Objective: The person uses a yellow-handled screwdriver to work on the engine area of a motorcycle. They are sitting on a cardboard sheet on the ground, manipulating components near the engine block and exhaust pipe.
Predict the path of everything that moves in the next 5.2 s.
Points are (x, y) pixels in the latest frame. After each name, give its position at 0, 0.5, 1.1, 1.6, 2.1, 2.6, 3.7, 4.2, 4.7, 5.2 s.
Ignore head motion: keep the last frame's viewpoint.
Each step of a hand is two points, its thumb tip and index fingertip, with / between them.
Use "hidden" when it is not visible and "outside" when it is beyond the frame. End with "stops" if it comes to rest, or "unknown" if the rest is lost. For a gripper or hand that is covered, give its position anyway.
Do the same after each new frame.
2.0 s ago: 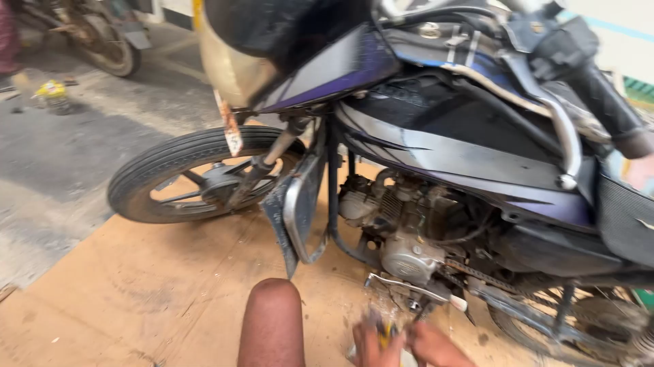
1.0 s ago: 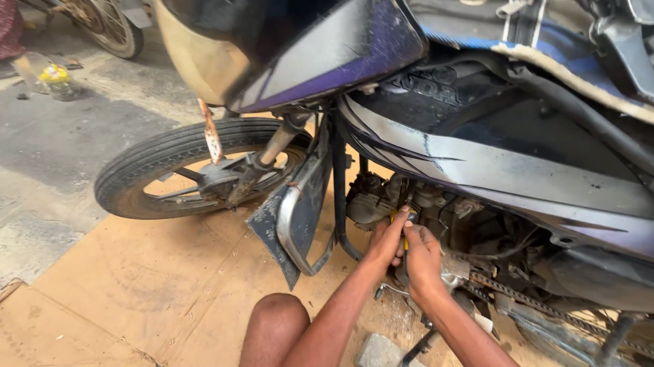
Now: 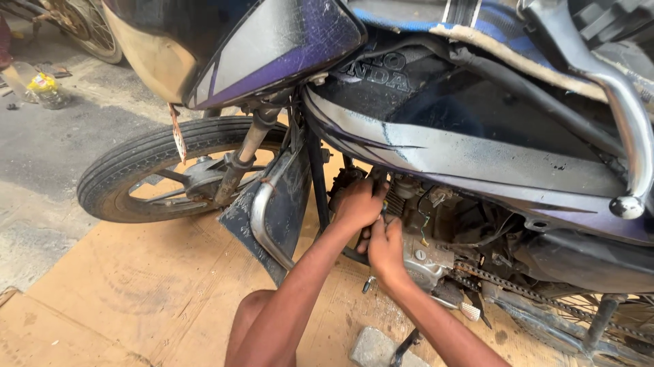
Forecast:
yellow and black handled pliers: (384, 218) (379, 209) (379, 214) (371, 219) (369, 239) stops
left hand: (386, 184)/(374, 190) (385, 180)/(385, 182) (387, 177)/(386, 180) (380, 174)/(382, 180) (379, 171)/(380, 174) (379, 177)/(375, 173) (379, 180)/(375, 181) (378, 181)/(373, 185) stops
right hand: (377, 216)/(374, 224) (373, 216)/(370, 224) (371, 224)/(372, 226) (366, 234)/(370, 228) (396, 210)/(403, 179) (391, 185)/(397, 175) (399, 189)/(407, 176) (391, 192)/(406, 178) (387, 180)/(397, 168) (394, 198)/(402, 175)

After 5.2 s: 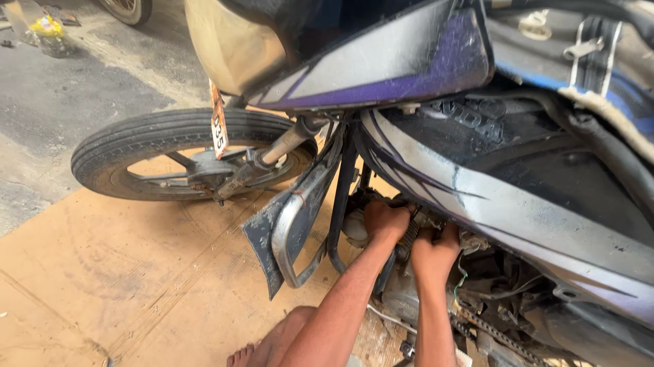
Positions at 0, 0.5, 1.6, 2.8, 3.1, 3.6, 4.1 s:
yellow and black handled pliers: (389, 263) (392, 256) (397, 255) (398, 251) (400, 248) (396, 245) (390, 241)
left hand: (412, 205)/(400, 211) (411, 205)/(409, 203) (413, 202)/(407, 210) (408, 198)/(400, 204) (411, 195)/(396, 197) (412, 190)/(409, 189) (411, 184)/(407, 185)
right hand: (430, 226)/(442, 205) (433, 231)/(444, 210) (434, 245)/(450, 217) (430, 246)/(435, 223) (429, 238)/(444, 219) (448, 200)/(450, 206) (434, 187)/(440, 177)

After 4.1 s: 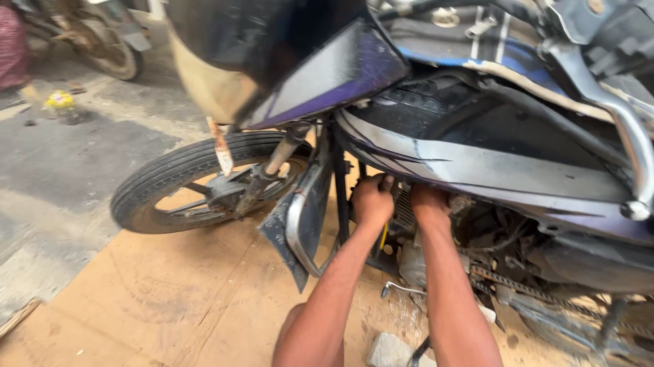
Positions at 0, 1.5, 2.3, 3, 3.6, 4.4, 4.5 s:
yellow and black handled pliers: (385, 228) (406, 227) stops
left hand: (393, 174)/(390, 176) (412, 203)/(404, 200) (410, 193)/(405, 188) (413, 185)/(410, 185) (412, 186)/(408, 188) (409, 183)/(402, 192) (407, 182)/(401, 193)
right hand: (420, 173)/(424, 163) (393, 232)/(396, 228) (392, 225)/(411, 219) (396, 220)/(397, 217) (393, 234)/(390, 236) (390, 238)/(390, 231) (391, 236)/(391, 229)

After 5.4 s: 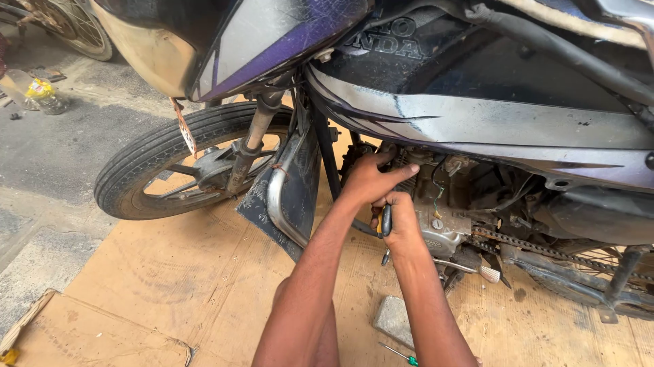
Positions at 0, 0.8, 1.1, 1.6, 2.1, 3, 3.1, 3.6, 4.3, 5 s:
yellow and black handled pliers: (387, 204) (390, 179) (397, 178) (395, 180) (394, 184) (392, 188) stops
left hand: (415, 171)/(389, 155) (387, 182)/(387, 187) (388, 185)/(396, 190) (393, 185)/(406, 193) (405, 202)/(401, 198) (399, 214)/(389, 198) (402, 215)/(391, 198) (397, 219)/(385, 197) (391, 224)/(386, 209) (394, 224)/(382, 200)
right hand: (380, 199)/(379, 202) (392, 171)/(378, 182) (399, 176)/(388, 189) (410, 186)/(399, 190) (409, 205)/(405, 208) (431, 214)/(439, 209) (440, 205)/(441, 196) (412, 147)/(417, 139) (410, 148)/(409, 142) (411, 167)/(409, 155)

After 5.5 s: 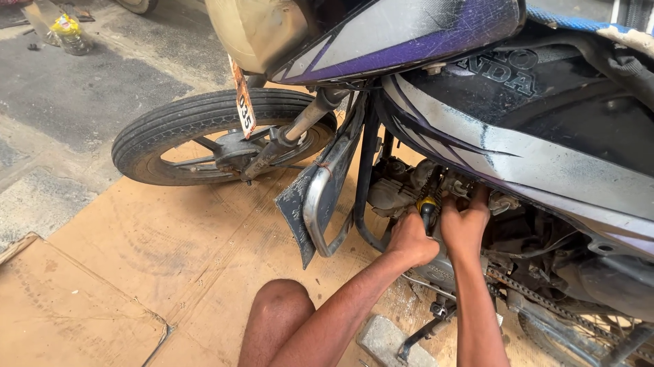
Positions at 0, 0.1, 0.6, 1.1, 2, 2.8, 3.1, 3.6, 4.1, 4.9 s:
yellow and black handled pliers: (427, 209) (426, 207) (424, 210) (423, 209) (427, 206) (406, 193) (403, 188) (402, 187) (402, 188) (406, 184)
left hand: (425, 245)/(415, 216) (424, 244)/(413, 215) (423, 242)/(414, 221) (436, 232)/(413, 219) (427, 238)/(417, 222) (428, 205)/(424, 199) (427, 203)/(423, 197) (425, 202)/(419, 195) (425, 206)/(418, 200) (422, 203)/(418, 193)
right hand: (451, 195)/(471, 169) (449, 196)/(466, 174) (455, 212)/(467, 185) (439, 220)/(455, 198) (431, 221)/(445, 198) (436, 209)/(450, 187) (450, 199)/(454, 191) (454, 190)/(462, 185) (473, 169)/(465, 176) (462, 182)/(466, 181)

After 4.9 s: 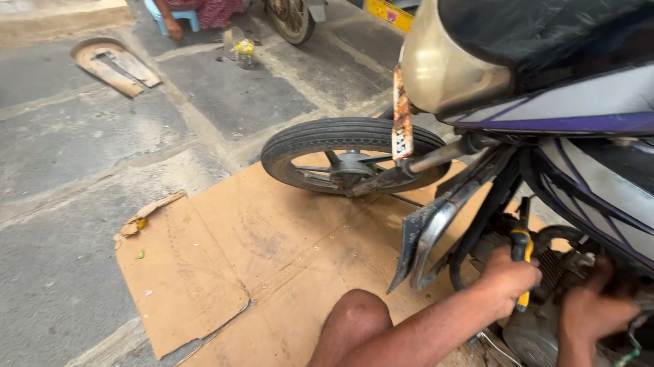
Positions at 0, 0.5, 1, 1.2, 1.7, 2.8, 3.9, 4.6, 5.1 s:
yellow and black handled pliers: (521, 248) (519, 251) (532, 265) (551, 282) (549, 276) (568, 274) (569, 289) (594, 274) (587, 280)
left hand: (536, 274)/(533, 262) (536, 281)/(537, 262) (548, 291)/(547, 282) (565, 300)/(547, 300) (544, 295)/(536, 291) (587, 291)/(566, 275) (600, 273)/(598, 271) (595, 278)/(597, 270) (596, 280)/(577, 286)
right hand: (595, 266)/(600, 268) (587, 278)/(620, 271) (556, 283)/(613, 264) (562, 298)/(578, 292) (531, 303)/(523, 298) (564, 295)/(540, 282) (603, 293)/(580, 277) (592, 295)/(567, 276) (586, 297)/(572, 284)

